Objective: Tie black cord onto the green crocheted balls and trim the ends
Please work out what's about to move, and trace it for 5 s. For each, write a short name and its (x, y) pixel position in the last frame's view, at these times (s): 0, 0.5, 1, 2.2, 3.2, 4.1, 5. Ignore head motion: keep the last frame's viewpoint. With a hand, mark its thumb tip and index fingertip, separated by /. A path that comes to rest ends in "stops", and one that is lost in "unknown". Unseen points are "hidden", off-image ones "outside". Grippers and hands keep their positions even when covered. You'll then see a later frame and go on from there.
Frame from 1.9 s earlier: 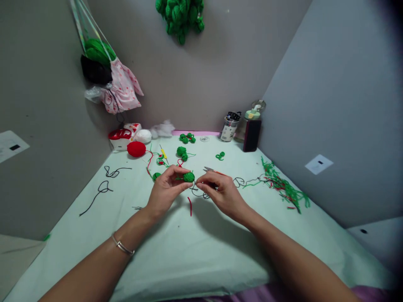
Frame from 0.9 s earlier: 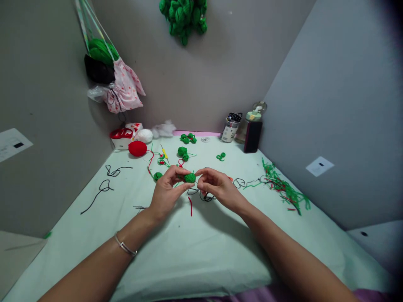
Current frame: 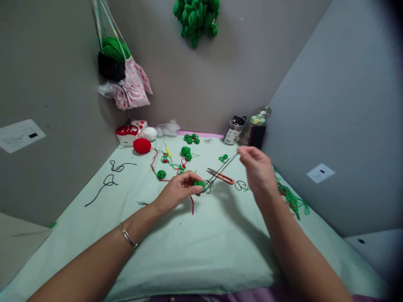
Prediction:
green crocheted ball: (199, 185) (190, 188) (184, 185) (189, 175) (190, 172) (192, 176) (203, 179)
long black cord: (215, 176) (243, 162) (241, 170) (213, 197) (213, 197) (213, 197) (205, 189)
orange thread snips: (222, 177) (222, 177) (222, 177) (218, 175) (204, 177) (211, 167) (221, 172)
metal sewing needle: (237, 154) hidden hidden (197, 214) (197, 214) (197, 214) (208, 192)
left hand: (204, 188)/(203, 184) (194, 185)/(194, 185) (188, 181)/(191, 184) (187, 166)/(188, 177) (189, 174)/(186, 171) (191, 177)/(190, 173) (193, 182)/(194, 169)
right hand: (232, 155)/(234, 160) (289, 117)/(292, 121) (291, 127)/(298, 131) (221, 175)/(218, 178) (206, 179)/(202, 184) (215, 169)/(210, 176) (200, 214)/(202, 218)

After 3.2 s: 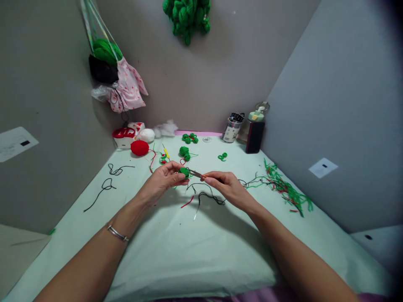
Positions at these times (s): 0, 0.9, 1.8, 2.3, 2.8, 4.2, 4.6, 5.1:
green crocheted ball: (184, 173) (187, 176) (198, 179) stops
long black cord: (212, 196) (212, 196) (203, 188) (218, 198) (216, 195) (86, 153) (111, 178) (111, 178)
orange thread snips: (201, 176) (209, 165) (220, 170) stops
metal sewing needle: (195, 216) (195, 216) (206, 192) (211, 180) (208, 179) (260, 146) (250, 148) (225, 159)
short red yarn scrap: (188, 202) (188, 202) (188, 202) (188, 202) (188, 202) (188, 202) (188, 202) (199, 199)
green crocheted ball with red yarn: (159, 176) (159, 176) (159, 176) (159, 176) (159, 176) (159, 176) (161, 175) (163, 166)
left hand: (186, 174)/(183, 171) (188, 177)/(187, 173) (191, 182)/(192, 169) (202, 184)/(206, 187) (201, 188)/(196, 191) (59, 105)/(56, 97) (157, 207)/(158, 177) (195, 209)/(201, 189)
right hand: (204, 178)/(201, 184) (212, 168)/(208, 175) (200, 214)/(202, 218) (210, 178)/(211, 182) (209, 177)/(210, 178) (256, 148)/(257, 148) (247, 151)/(248, 151) (226, 161)/(225, 161)

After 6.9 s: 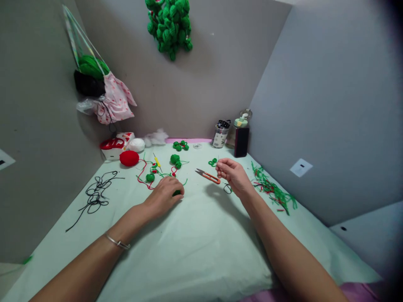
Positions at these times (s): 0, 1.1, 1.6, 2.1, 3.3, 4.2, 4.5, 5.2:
green crocheted ball: (178, 193) (184, 174) (162, 189) (198, 198) hidden (184, 206) (184, 208) hidden
metal sewing needle: (218, 160) hidden hidden hidden (188, 187) stops
left hand: (182, 196)/(183, 196) (182, 173)/(184, 170) (167, 173)/(174, 178) (197, 199)/(187, 194) (187, 191)/(194, 190) (186, 195)/(194, 180) stops
right hand: (218, 164)/(218, 165) (191, 187)/(192, 188) (203, 177)/(205, 178) (193, 190)/(195, 190) (190, 188)/(190, 190) (191, 190)/(189, 192) (190, 190)/(188, 193) (193, 190)/(190, 195)

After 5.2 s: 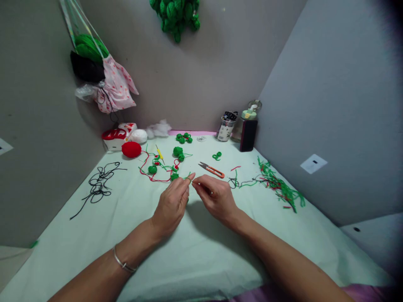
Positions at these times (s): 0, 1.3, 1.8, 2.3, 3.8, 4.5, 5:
green crocheted ball: hidden (189, 202) (190, 201) (188, 200) (188, 184) (188, 188) (188, 191)
left hand: (188, 189)/(197, 174) (186, 189)/(195, 181) (186, 190)/(196, 182) (187, 188)/(193, 184) (183, 185)/(181, 189) (191, 189)/(190, 192) (189, 187)/(193, 174)

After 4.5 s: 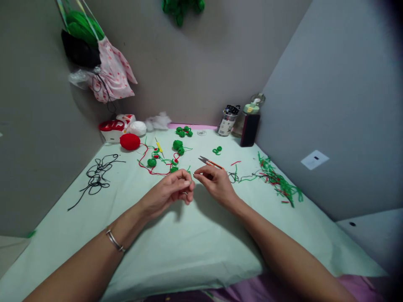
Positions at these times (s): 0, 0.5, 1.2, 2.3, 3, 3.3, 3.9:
green crocheted ball: (188, 181) (189, 184) (188, 191) (192, 203) (217, 154) (216, 154) (212, 159)
small green crocheted loop piece: (217, 150) (217, 150) (217, 150) (217, 150) (215, 151) (215, 151) (202, 150)
left hand: (192, 181)/(191, 185) (190, 180)/(193, 167) (192, 184)/(191, 186) (199, 194)/(201, 198) (199, 192)/(201, 192) (199, 192)/(200, 192) (185, 173)/(187, 169)
right hand: (196, 175)/(195, 176) (193, 177)/(193, 180) (192, 180)/(194, 186) (209, 167)/(212, 172) (217, 149)/(218, 150) (216, 151)/(214, 150) (205, 149)/(210, 150)

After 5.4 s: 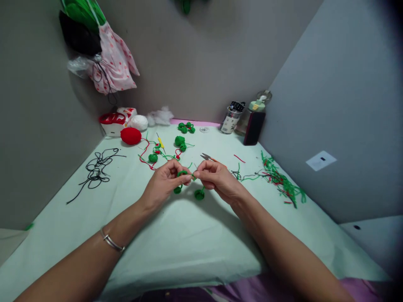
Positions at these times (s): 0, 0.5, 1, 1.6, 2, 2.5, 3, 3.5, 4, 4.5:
green crocheted ball: (199, 194) (198, 193) (197, 193) (182, 189) (184, 188) (183, 193) (184, 192) (178, 194) (178, 193) (186, 190)
small green crocheted loop piece: (182, 174) (178, 173) (176, 174) (174, 173) (173, 172) (174, 172) (173, 172) (178, 182) stops
left hand: (193, 175)/(181, 175) (190, 172)/(186, 168) (192, 172)/(188, 175) stops
right hand: (193, 173)/(200, 176) (191, 172)/(196, 175) (193, 170)/(197, 172) (195, 168)/(196, 169) (198, 166)/(199, 167) (196, 167)/(197, 169) (196, 169)/(195, 172) (199, 175)/(190, 177) (200, 175)/(192, 175) (199, 172)/(195, 171)

